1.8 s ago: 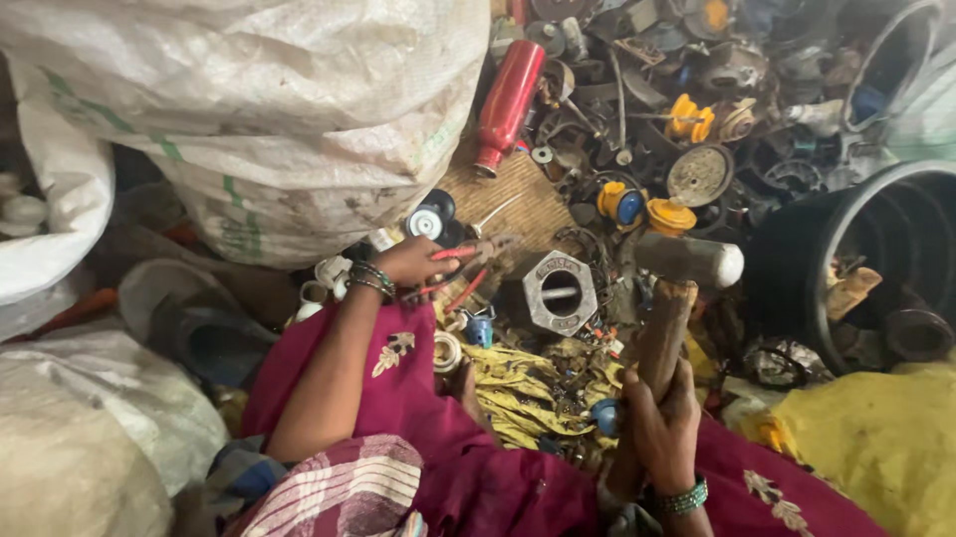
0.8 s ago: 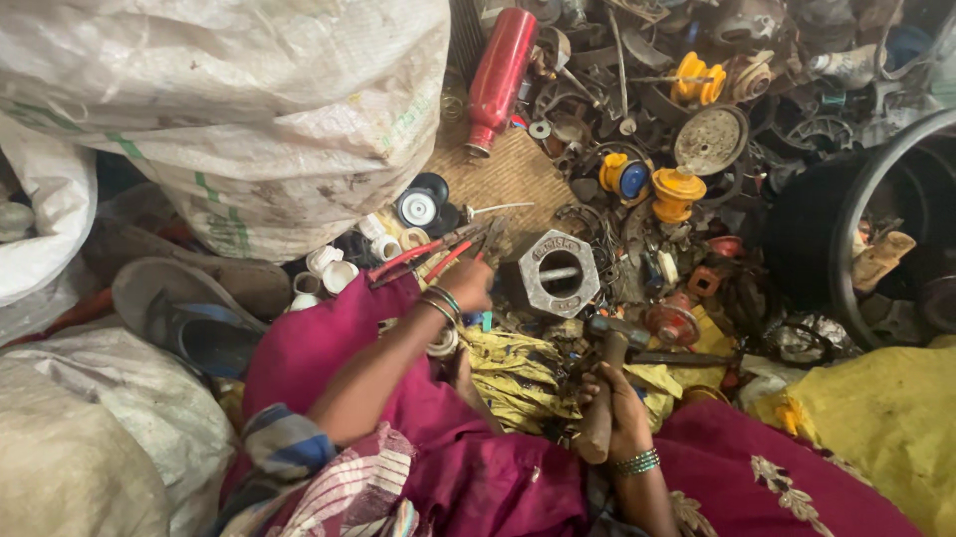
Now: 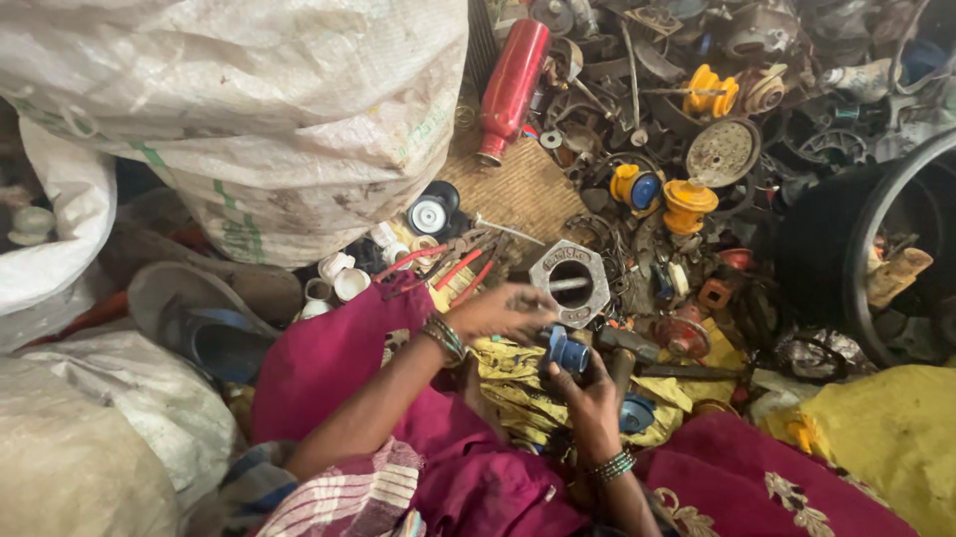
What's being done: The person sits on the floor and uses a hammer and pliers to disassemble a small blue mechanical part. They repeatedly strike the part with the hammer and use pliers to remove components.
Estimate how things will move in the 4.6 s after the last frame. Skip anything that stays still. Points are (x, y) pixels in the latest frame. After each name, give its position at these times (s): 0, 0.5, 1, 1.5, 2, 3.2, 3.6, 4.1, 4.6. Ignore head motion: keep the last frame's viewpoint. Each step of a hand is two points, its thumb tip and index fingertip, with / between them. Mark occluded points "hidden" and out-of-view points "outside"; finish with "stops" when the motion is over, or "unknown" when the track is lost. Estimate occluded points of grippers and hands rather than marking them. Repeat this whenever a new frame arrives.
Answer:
wooden-handled hammer: (620, 376) (620, 376) (620, 376) (620, 376) (620, 376) (615, 430) (604, 435) (601, 433) (539, 391)
red-handled combination pliers: (436, 254) (437, 257) (480, 259) (525, 345) (541, 370) (496, 312) (481, 313) (472, 310) (467, 309)
small blue mechanical part: (566, 352) (599, 366) (622, 359) (653, 346) (646, 345) (556, 288) (531, 288) (522, 288) (510, 288)
left hand: (547, 315)/(550, 307) (442, 255)/(420, 247) (475, 299)/(470, 277) (542, 378)/(546, 354) (550, 411)/(555, 384) (505, 342)/(500, 344) (485, 321)/(486, 335) (475, 319)/(480, 335) (472, 314)/(474, 324)
right hand: (551, 365)/(566, 335) (586, 386)/(600, 359) (609, 380)/(651, 347) (647, 364)/(655, 341) (630, 364)/(658, 338) (609, 399)/(646, 365) (602, 434)/(590, 431) (579, 461)/(589, 436) (528, 421)/(543, 391)

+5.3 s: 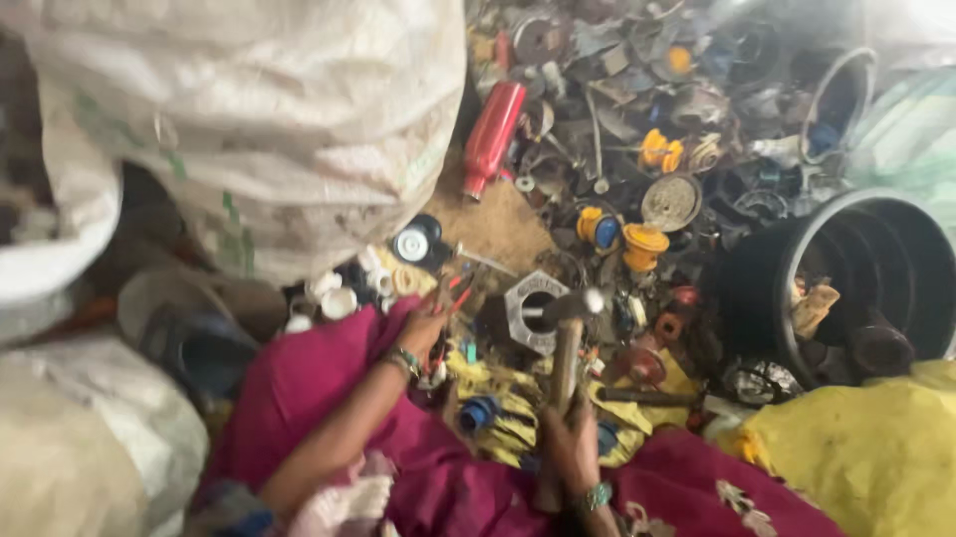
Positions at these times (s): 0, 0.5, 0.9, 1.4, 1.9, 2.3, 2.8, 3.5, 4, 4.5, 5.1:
wooden-handled hammer: (565, 365) (610, 428) (607, 393) (598, 384) (598, 384) (598, 384) (598, 384) (598, 384) (598, 384) (598, 384) (581, 388)
red-handled combination pliers: (444, 306) (448, 331) (440, 311) (455, 307) (496, 305) (526, 330) (528, 347) (522, 348) (523, 345) (509, 353) (465, 304)
small blue mechanical part: (478, 413) (478, 413) (478, 413) (526, 371) (580, 324) (617, 325) (602, 328) (586, 332) (579, 333) (567, 333) (500, 278)
left hand: (461, 302)/(455, 276) (456, 328)/(451, 333) (447, 318)/(443, 306) (463, 323)/(460, 296) (503, 327)/(507, 304) (526, 354)/(538, 333) (529, 372)/(541, 342) (523, 372)/(527, 342) (525, 365)/(523, 333) (516, 371)/(497, 379) (476, 316)/(474, 314)
right hand: (542, 406)/(562, 384) (594, 432)/(586, 435) (594, 449)/(603, 396) (540, 445)/(540, 443) (599, 341)/(596, 336) (637, 331)/(630, 317) (619, 329)/(612, 316) (602, 334)/(595, 319) (599, 334)/(591, 319) (591, 335)/(581, 322) (574, 399)/(568, 402)

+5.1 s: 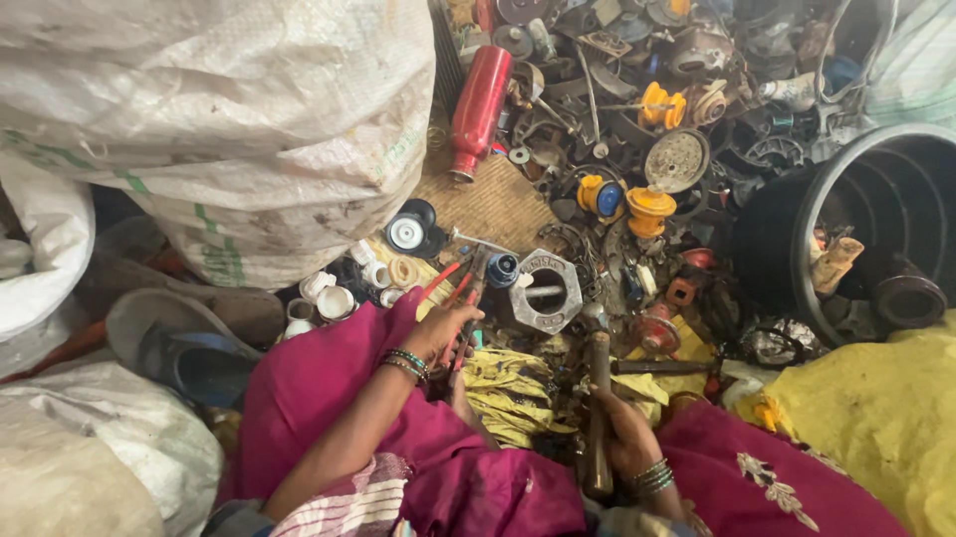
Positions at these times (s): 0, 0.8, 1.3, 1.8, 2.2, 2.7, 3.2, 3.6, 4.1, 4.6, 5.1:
wooden-handled hammer: (599, 385) (545, 334) (650, 308) (566, 332) (641, 289) (748, 293) (571, 325) (777, 324) (660, 328) (582, 303) (747, 283)
small blue mechanical part: (502, 270) (500, 265) (501, 266) (506, 268) (509, 256) (513, 263) (509, 267) (509, 260) stops
left hand: (481, 314)/(478, 310) (480, 306)/(471, 327) (480, 303)/(469, 327) (482, 300)/(481, 297) (482, 297)/(476, 315) (489, 307)/(478, 333) (485, 309)/(475, 333) (486, 306)/(479, 329) (488, 315)/(477, 295) (493, 305)/(487, 295) (484, 312)/(476, 325)
right hand: (594, 388)/(588, 391) (535, 374)/(564, 349) (605, 362)/(669, 335) (547, 374)/(582, 334) (586, 335)/(616, 323) (659, 346)/(728, 314) (550, 369)/(580, 336) (667, 348)/(726, 332) (616, 368)/(640, 334) (550, 343)/(575, 327) (664, 345)/(719, 321)

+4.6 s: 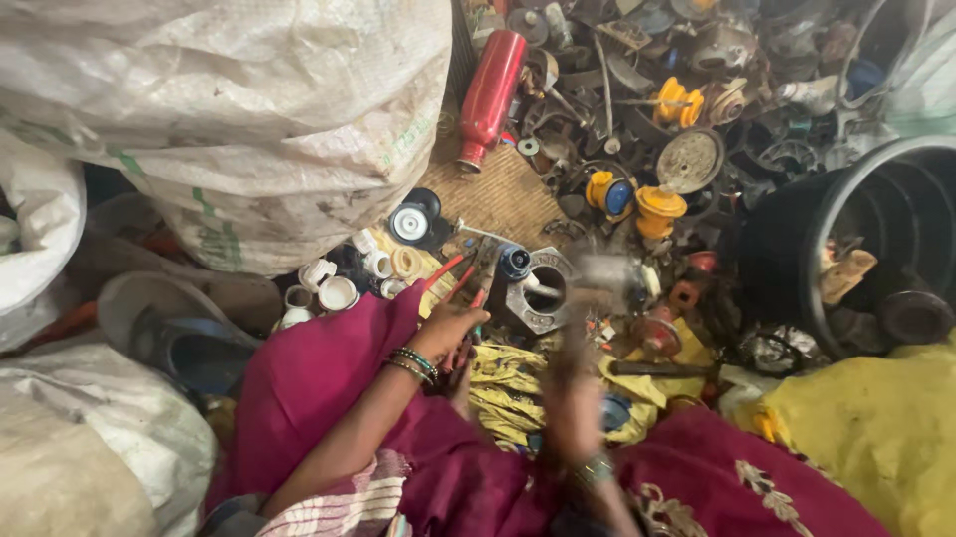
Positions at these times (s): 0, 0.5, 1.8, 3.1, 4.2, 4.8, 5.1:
wooden-handled hammer: (580, 336) (757, 349) (606, 375) (847, 433) (597, 402) stops
red-handled combination pliers: (475, 298) (470, 301) (477, 304) (467, 305) (442, 293) (438, 272) (438, 272)
small blue mechanical part: (514, 263) (512, 266) (522, 270) (509, 268) (540, 293) stops
left hand: (488, 315)/(483, 303) (479, 322)/(469, 334) (481, 328)/(467, 337) (474, 332)/(471, 309) (451, 300)/(446, 288) (484, 283)/(482, 288) (483, 286)/(482, 289)
right hand: (543, 361)/(570, 347) (660, 386)/(720, 365) (585, 399)/(593, 384) (740, 432)/(820, 417) (588, 395)/(586, 401) (614, 353)/(625, 315) (602, 316)/(602, 302)

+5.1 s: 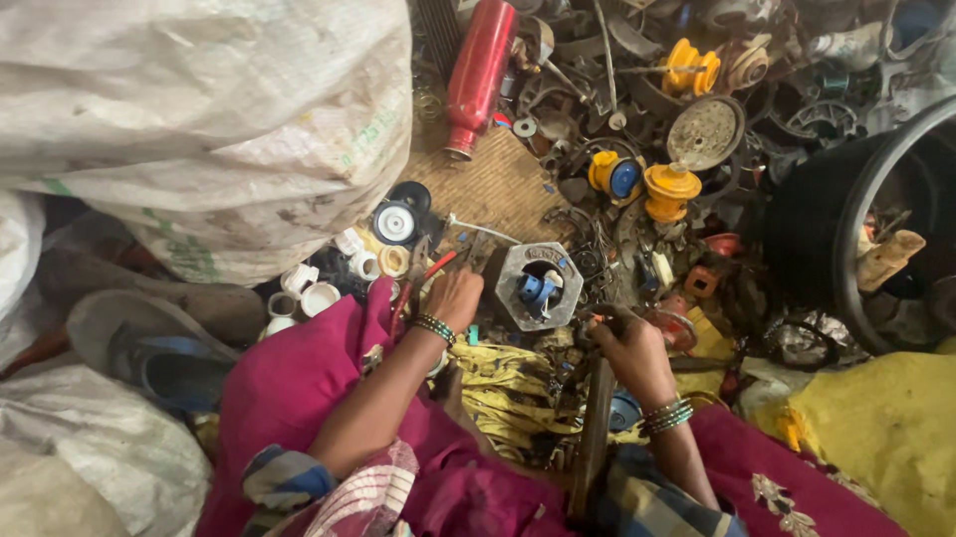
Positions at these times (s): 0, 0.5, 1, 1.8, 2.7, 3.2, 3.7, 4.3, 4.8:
left hand: (469, 288)/(469, 291) (471, 301)/(477, 301) (464, 320)/(462, 318) (469, 278)/(464, 277) (456, 250)/(448, 251) (458, 250)/(453, 240) (522, 269)/(517, 264) (500, 316)/(518, 329) (309, 376)/(324, 358)
right hand: (594, 325)/(596, 308) (589, 329)/(599, 313) (538, 359)/(532, 347) (528, 348)/(537, 344) (559, 258)/(562, 245) (603, 253)/(604, 240) (613, 267)/(587, 275) (612, 360)/(559, 341) (650, 348)/(630, 341)

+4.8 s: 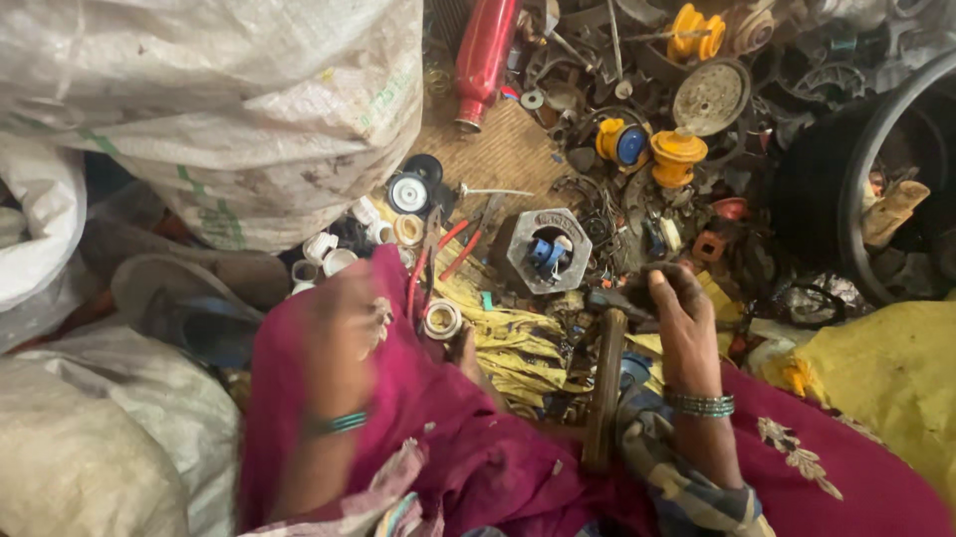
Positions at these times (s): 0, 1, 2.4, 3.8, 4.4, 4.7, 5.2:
small blue mechanical part: (550, 255) (550, 255) (550, 255) (550, 255) (551, 251) (554, 250) (588, 285)
left hand: (351, 300)/(362, 287) (177, 336)/(143, 304) (477, 244)/(476, 236) (170, 306)/(142, 254) (529, 237)/(555, 211) (552, 242)/(573, 205) (567, 267)/(597, 235)
right hand: (658, 275)/(640, 272) (603, 321)/(607, 314) (576, 313)/(583, 310) (626, 317)/(634, 301) (594, 300)/(607, 286) (601, 279)/(607, 267) (600, 277)/(598, 273)

